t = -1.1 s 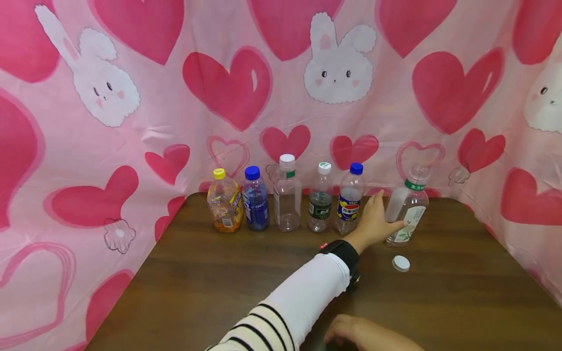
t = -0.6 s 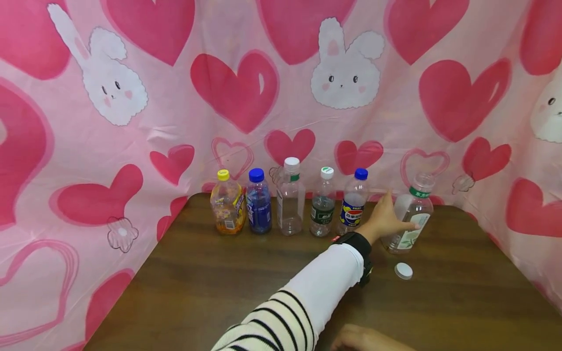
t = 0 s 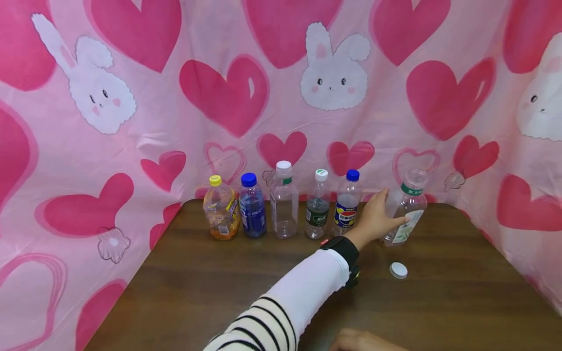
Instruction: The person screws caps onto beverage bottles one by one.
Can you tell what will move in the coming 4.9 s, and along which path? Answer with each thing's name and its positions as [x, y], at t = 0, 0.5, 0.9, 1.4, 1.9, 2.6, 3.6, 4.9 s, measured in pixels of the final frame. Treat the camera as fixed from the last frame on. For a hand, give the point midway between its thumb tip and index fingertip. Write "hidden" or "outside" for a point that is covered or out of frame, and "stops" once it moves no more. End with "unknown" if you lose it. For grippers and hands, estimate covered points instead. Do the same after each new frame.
large clear tea bottle with green neck band and pale label: [405, 212] [369, 241] [330, 293] [318, 314] [313, 317] [313, 318] [320, 324] [320, 314]
white bottle cap: [399, 270] [399, 270] [399, 270] [398, 270] [389, 262] [376, 250] [346, 264] [344, 251]
left hand: [398, 204] [362, 233] [322, 275] [309, 299] [303, 302] [304, 303] [313, 306] [316, 296]
right hand: outside outside [366, 341] [387, 275] [388, 267] [369, 254] [339, 278] [332, 258]

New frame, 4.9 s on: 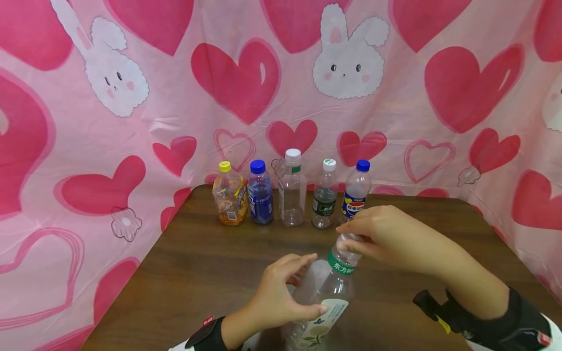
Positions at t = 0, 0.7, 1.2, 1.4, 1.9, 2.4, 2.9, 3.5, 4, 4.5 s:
large clear tea bottle with green neck band and pale label: [323, 301] [323, 306] [320, 303] [317, 300] [316, 307] [321, 298] [326, 302] [371, 252] [398, 221] [397, 212]
white bottle cap: [350, 242] [354, 249] [351, 242] [350, 240] [350, 247] [347, 236] [353, 243] [389, 205] [420, 186] [410, 173]
left hand: [320, 284] [320, 288] [316, 286] [313, 285] [313, 291] [317, 279] [323, 282] [366, 241] [395, 212] [392, 203]
right hand: [337, 248] [353, 262] [339, 250] [339, 247] [344, 256] [338, 244] [341, 247] [330, 326] [326, 343] [326, 346]

